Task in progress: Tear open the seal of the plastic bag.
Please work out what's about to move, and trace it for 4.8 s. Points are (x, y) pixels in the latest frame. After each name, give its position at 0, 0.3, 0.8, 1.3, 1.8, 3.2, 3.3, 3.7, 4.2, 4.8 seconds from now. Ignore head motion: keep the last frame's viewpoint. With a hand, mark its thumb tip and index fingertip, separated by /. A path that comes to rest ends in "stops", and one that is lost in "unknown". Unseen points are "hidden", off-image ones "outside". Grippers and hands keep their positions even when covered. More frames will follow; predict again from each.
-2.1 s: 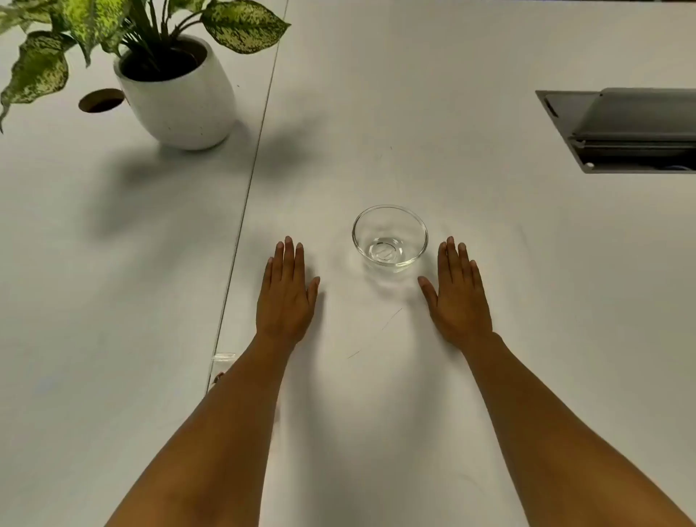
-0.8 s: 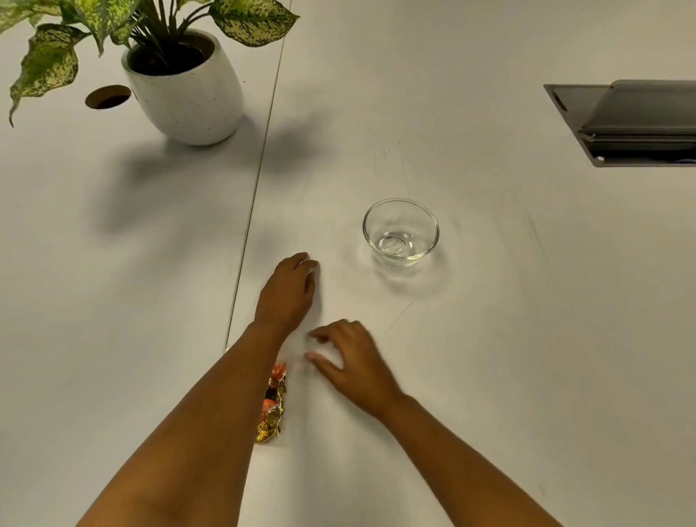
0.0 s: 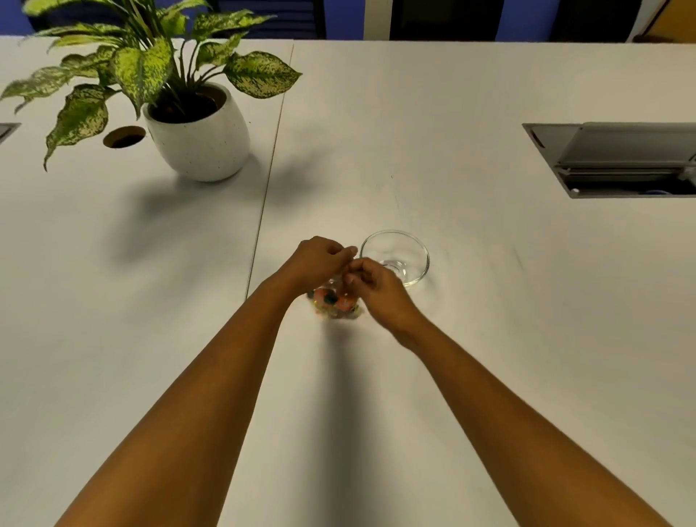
clear plastic bag: (336, 296) (361, 274) (360, 233) (389, 218) (386, 208) (396, 203) (395, 206) (403, 197) (395, 201) (395, 196)
orange and gold wrapped candies: (336, 301) (361, 280) (359, 245) (389, 231) (386, 219) (397, 207) (395, 210) (402, 205) (393, 212) (396, 197)
left hand: (353, 245)/(345, 271) (354, 236)/(354, 247) (365, 214)/(355, 214) (400, 201)/(387, 201) (404, 193)/(392, 192) (382, 167)/(383, 175) (382, 165)/(377, 173) (405, 177)/(384, 178) (393, 178)/(389, 179) (366, 171)/(365, 171)
right hand: (349, 277)/(337, 274) (373, 234)/(361, 233) (380, 206)/(378, 204) (400, 193)/(394, 189) (398, 185)/(396, 181) (408, 171)/(407, 174) (411, 169)/(410, 172) (417, 170)/(414, 170) (405, 181)/(412, 182) (423, 183)/(421, 188)

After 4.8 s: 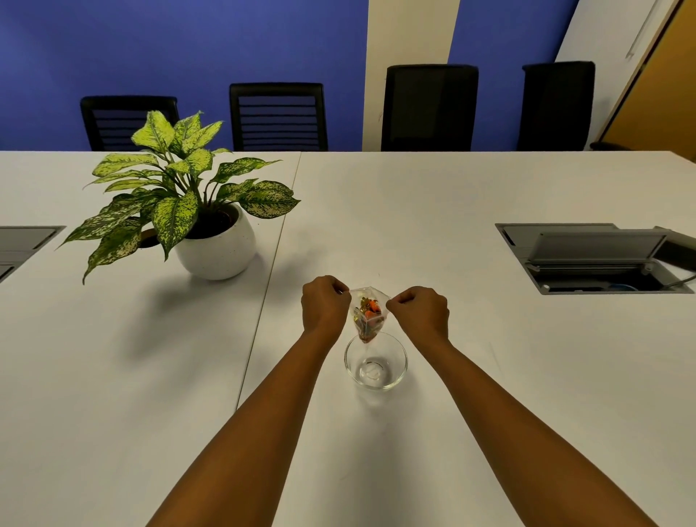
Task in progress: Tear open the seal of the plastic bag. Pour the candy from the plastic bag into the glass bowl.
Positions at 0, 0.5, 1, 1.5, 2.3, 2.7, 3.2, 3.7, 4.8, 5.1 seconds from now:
clear plastic bag: (370, 314) (374, 325) (365, 327) (383, 319) (393, 333) (394, 334) (391, 331) (387, 331) (379, 329) (378, 319)
orange and gold wrapped candies: (370, 315) (374, 331) (365, 335) (384, 323) (396, 337) (395, 341) (392, 349) (383, 361) (376, 367) (376, 367)
left hand: (345, 292)/(346, 290) (368, 284)/(359, 309) (364, 288)/(360, 291) (385, 288)/(382, 289) (359, 317)/(356, 316) (361, 331)/(355, 331) (362, 336)/(358, 336) (363, 345)/(361, 343) (364, 344)/(361, 345) (348, 320)/(348, 320)
right hand: (393, 302)/(392, 305) (383, 301)/(383, 303) (373, 304)/(371, 306) (417, 320)/(407, 322) (422, 323)/(414, 321) (424, 320)/(416, 316) (421, 319)/(414, 313) (413, 320)/(409, 311) (396, 311)/(391, 303) (410, 301)/(404, 296)

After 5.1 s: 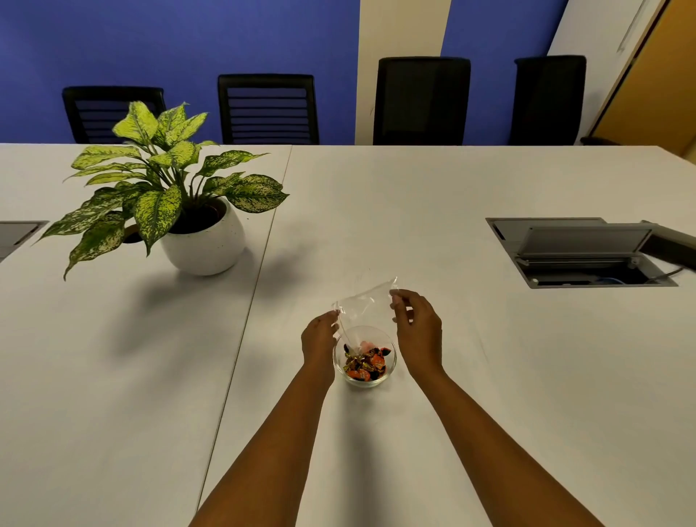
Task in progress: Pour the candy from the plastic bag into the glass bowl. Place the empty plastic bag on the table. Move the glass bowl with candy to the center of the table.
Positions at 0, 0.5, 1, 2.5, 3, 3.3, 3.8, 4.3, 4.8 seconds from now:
clear plastic bag: (365, 314) (369, 315) (373, 315) (270, 481) (264, 508) (264, 514) (277, 526) (277, 526) hidden
left hand: (337, 315)/(337, 315) (334, 297)/(333, 293) (336, 298)/(335, 291) (206, 488)/(212, 469) (194, 522)/(204, 500) (191, 526)/(197, 498) (258, 411)/(257, 391) (350, 378)/(328, 331) (360, 389)/(346, 332)
right hand: (398, 296)/(392, 291) (402, 297)/(399, 298) (410, 302)/(405, 304) (299, 486)/(294, 482) (290, 511)/(291, 504) (284, 515)/(299, 488) (336, 403)/(343, 386) (362, 385)/(394, 331) (369, 393)/(385, 335)

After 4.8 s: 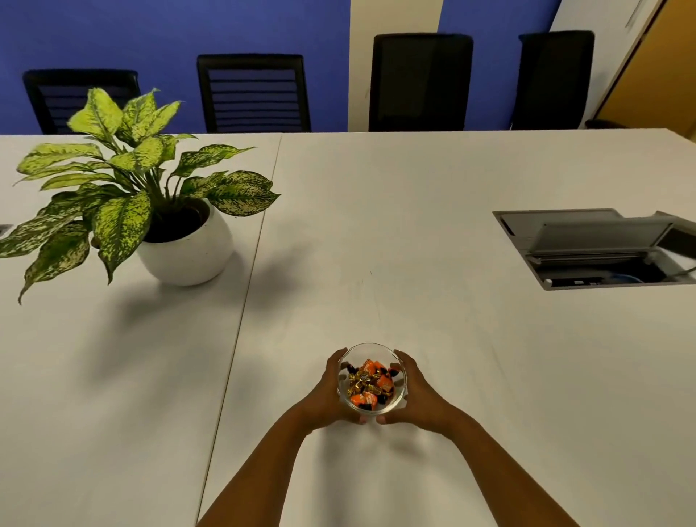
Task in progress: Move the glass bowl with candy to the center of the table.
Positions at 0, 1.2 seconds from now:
clear glass bowl: (372, 379) (258, 287)
orange and gold wrapped candies: (370, 385) (259, 293)
left hand: (368, 420)/(349, 351) (252, 317)/(239, 270)
right hand: (377, 422)/(393, 352) (265, 313)/(273, 266)

